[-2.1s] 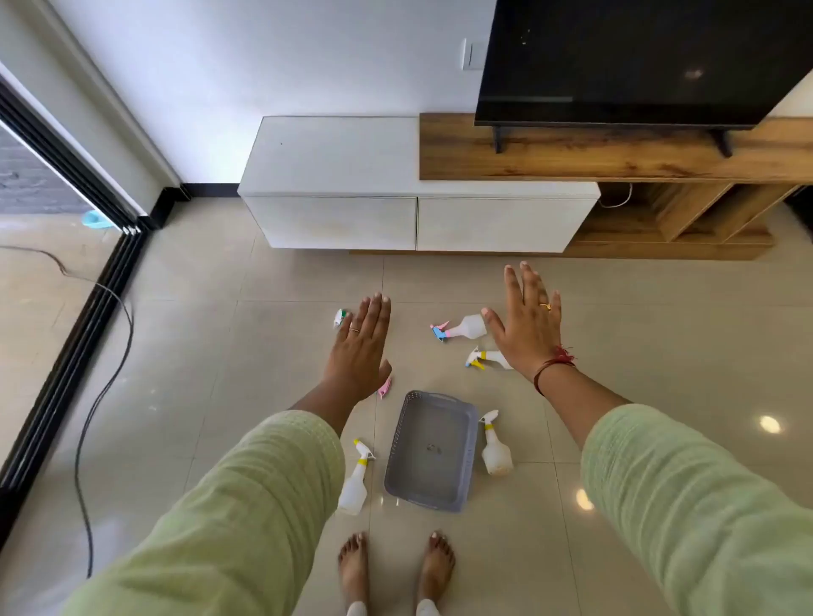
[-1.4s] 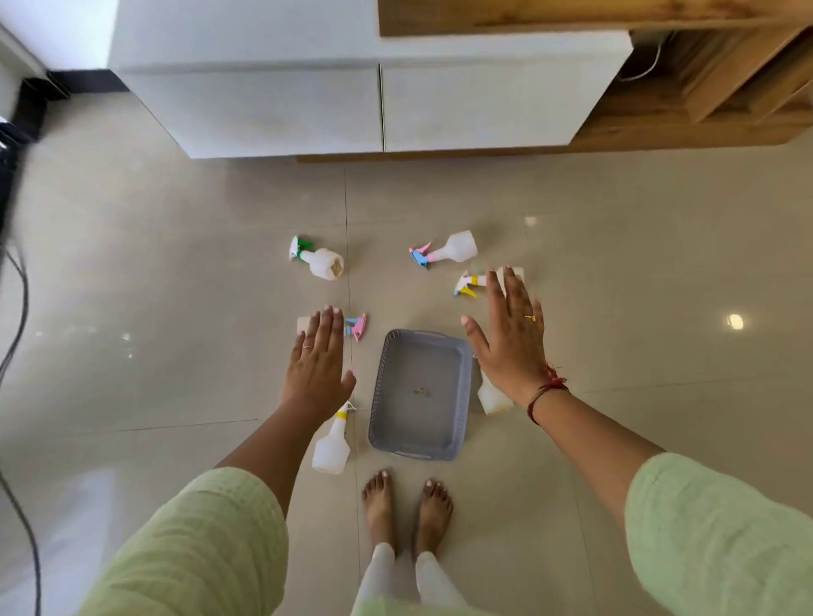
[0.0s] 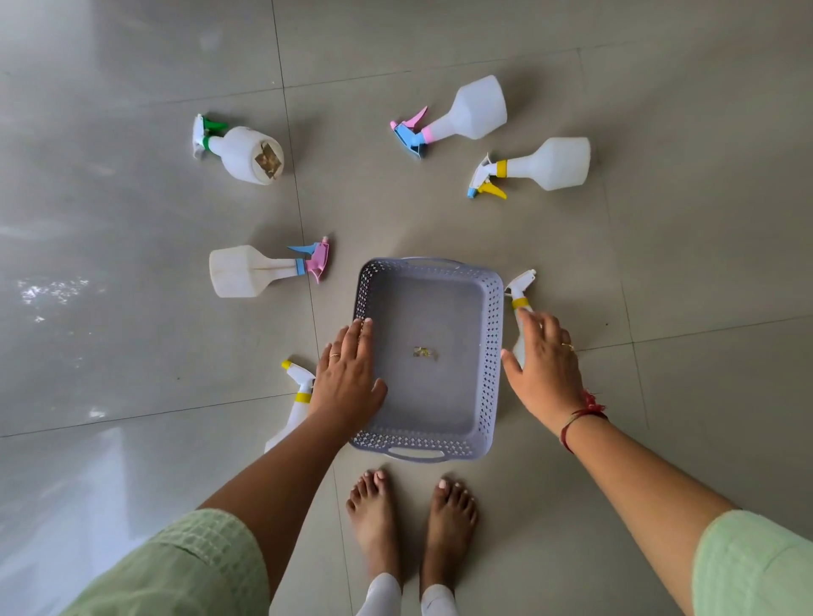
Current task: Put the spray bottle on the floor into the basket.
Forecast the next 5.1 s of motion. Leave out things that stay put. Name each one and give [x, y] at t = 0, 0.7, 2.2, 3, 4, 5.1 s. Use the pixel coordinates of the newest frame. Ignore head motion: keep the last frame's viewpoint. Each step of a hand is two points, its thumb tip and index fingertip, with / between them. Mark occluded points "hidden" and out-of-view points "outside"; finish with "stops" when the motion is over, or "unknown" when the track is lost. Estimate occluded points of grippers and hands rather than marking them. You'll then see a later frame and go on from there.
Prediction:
gray plastic basket: [427, 358] [429, 358] [430, 383] stops
spray bottle with yellow nozzle and collar: [292, 422] [292, 422] [292, 422] [274, 416] [370, 396] [367, 409]
left hand: [383, 373]/[364, 315] [383, 353]/[368, 302] [314, 392]/[280, 368] [288, 439]/[251, 419] [351, 421]/[345, 391] [361, 405]/[355, 399]
right hand: [506, 352]/[522, 311] [503, 366]/[501, 356] [369, 343]/[365, 309] [287, 373]/[284, 340] [372, 409]/[388, 403] [358, 411]/[387, 400]

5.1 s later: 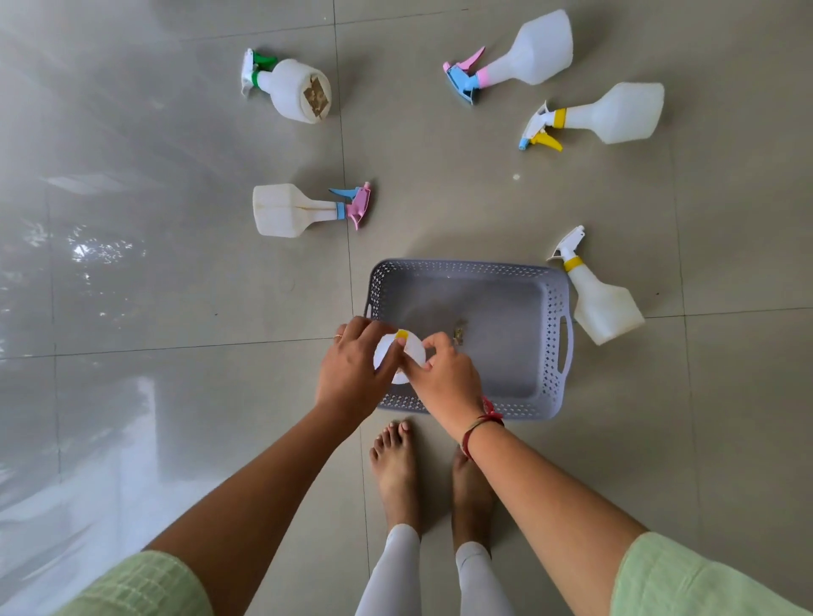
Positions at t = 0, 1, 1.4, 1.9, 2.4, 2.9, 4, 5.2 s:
spray bottle with yellow nozzle and collar: [399, 356] [395, 355] [395, 355] [395, 355] [395, 355] [395, 355] [396, 374] [398, 380]
spray bottle with white head and yellow collar: [601, 302] [591, 293] [607, 283] [506, 346] [461, 364] [453, 356] [453, 368] [459, 368]
left hand: [398, 340]/[392, 336] [528, 324]/[519, 291] [531, 304]/[519, 283] [509, 307]/[492, 312] [478, 383]/[471, 373] [470, 386]/[457, 353] [412, 372]/[381, 372] [311, 230]/[313, 197]
right hand: [394, 346]/[423, 343] [584, 294]/[600, 268] [605, 279]/[621, 267] [501, 355]/[504, 322] [464, 362]/[461, 365] [461, 350]/[462, 353] [441, 362]/[472, 358] [365, 212]/[375, 192]

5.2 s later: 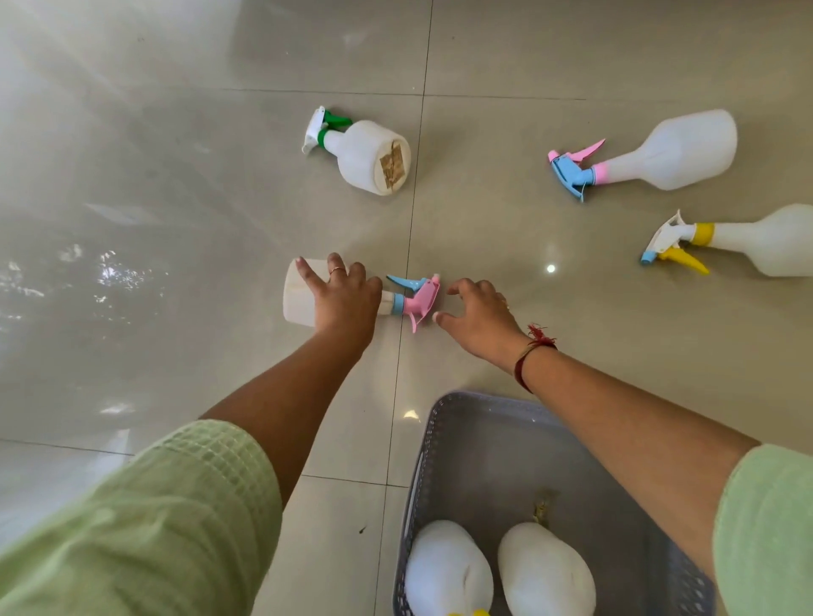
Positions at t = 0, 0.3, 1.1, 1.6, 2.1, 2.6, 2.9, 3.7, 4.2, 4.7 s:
spray bottle with pink head and blue trigger: [346, 297] [366, 318] [502, 485] [471, 475] [471, 483] stops
spray bottle with green trigger: [366, 154] [366, 154] [366, 154] [366, 154] [366, 154] [366, 154] [356, 152] [392, 212] [646, 218] [712, 509]
left hand: [356, 324]/[367, 281] [398, 331]/[391, 294] [437, 465]/[423, 451] [463, 501]/[464, 499] [422, 485]/[422, 477] [372, 274]/[349, 239] [339, 304]/[325, 276] [404, 280]/[324, 232] [748, 272]/[650, 160] outside/[757, 470]
right hand: [435, 313]/[449, 287] [430, 294]/[448, 276] [520, 499]/[534, 487] [480, 487]/[489, 499] [521, 468]/[544, 502] [379, 199]/[427, 149] [341, 192]/[361, 101] [365, 232]/[409, 174] [720, 300]/[767, 127] outside

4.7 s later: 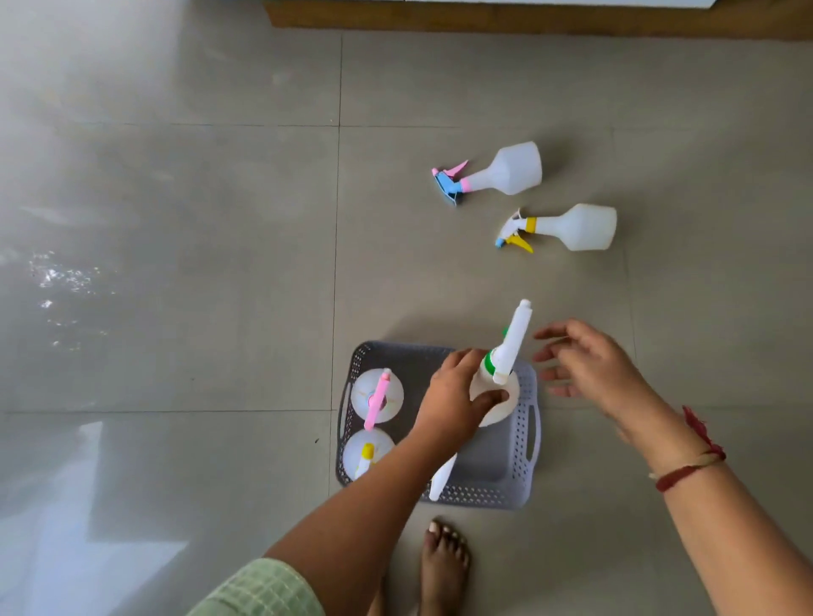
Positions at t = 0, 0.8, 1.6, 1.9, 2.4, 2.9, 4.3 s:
spray bottle with white head and yellow collar: [441, 475] [441, 475] [435, 450] [444, 445] [431, 455] stops
spray bottle with green trigger: [494, 385] [452, 387] [441, 393] stops
spray bottle with yellow trigger and blue nozzle: [575, 227] [575, 227] [575, 227] [575, 227] [575, 227] [575, 227] [504, 269]
left hand: [504, 394]/[490, 356] [474, 455]/[431, 404] [462, 473]/[420, 419] [468, 438]/[440, 391] [500, 241]/[464, 206] [550, 267]/[521, 253] [495, 232]/[495, 236]
right hand: [545, 351]/[530, 341] [459, 395]/[470, 380] [433, 396]/[458, 399] [445, 382]/[483, 382] [541, 286]/[575, 224] [609, 244]/[587, 192] [490, 256]/[492, 247]

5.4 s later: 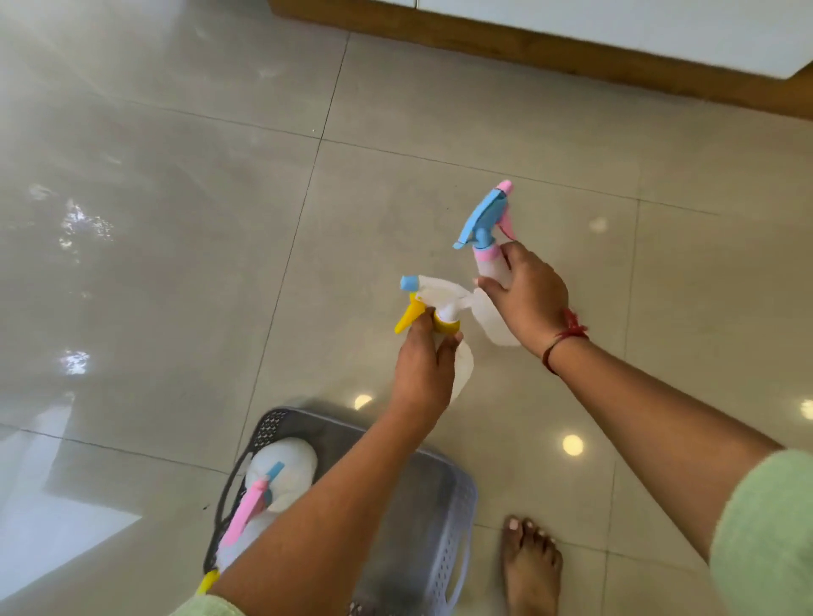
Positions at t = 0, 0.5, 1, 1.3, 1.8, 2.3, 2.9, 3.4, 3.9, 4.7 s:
spray bottle with yellow trigger and blue nozzle: [447, 348] [435, 545] outside outside [391, 608] outside outside outside outside outside
spray bottle with blue head and pink trigger: [499, 290] [470, 442] [440, 580] [428, 572] [420, 551] [417, 569] [415, 566] [414, 549] [422, 552] [413, 578]
left hand: [448, 332]/[442, 315] [438, 553]/[435, 509] outside outside outside outside outside/[364, 608] outside outside outside/[291, 585]
right hand: [480, 276]/[497, 260] [460, 435]/[479, 401] [447, 592]/[453, 539] [437, 579]/[439, 550] [418, 555]/[429, 522] [468, 589]/[449, 565] [423, 571]/[445, 554] [415, 553]/[452, 527] [429, 556]/[454, 533] [340, 522]/[371, 523]

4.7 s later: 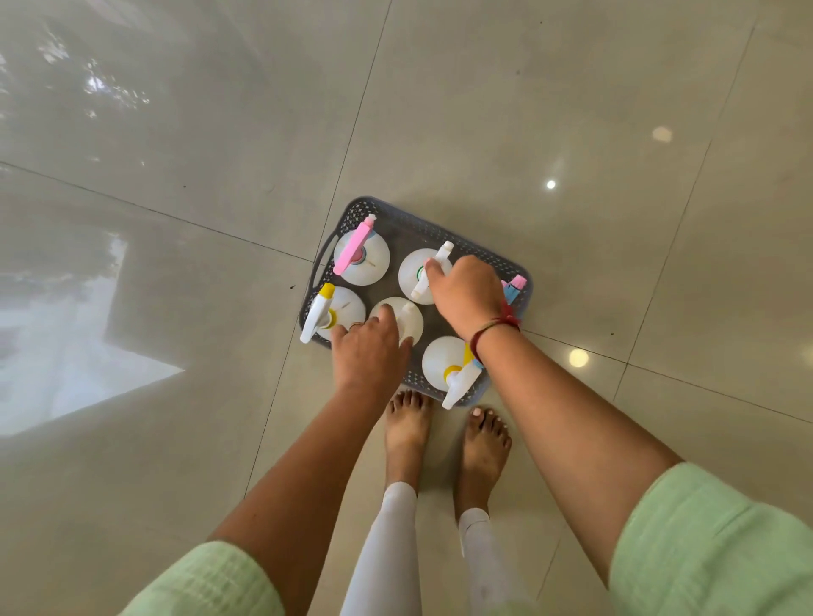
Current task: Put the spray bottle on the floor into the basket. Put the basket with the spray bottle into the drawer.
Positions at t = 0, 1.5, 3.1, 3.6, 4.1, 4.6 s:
gray plastic basket: [414, 302] [414, 302] [419, 304] [463, 271] hidden hidden
left hand: [409, 333]/[383, 313] [266, 240]/[266, 252] [355, 336]/[355, 327] [228, 243]/[253, 233] unknown
right hand: [434, 254]/[452, 272] [594, 189]/[621, 171] [516, 337]/[514, 321] [680, 309]/[659, 276] unknown

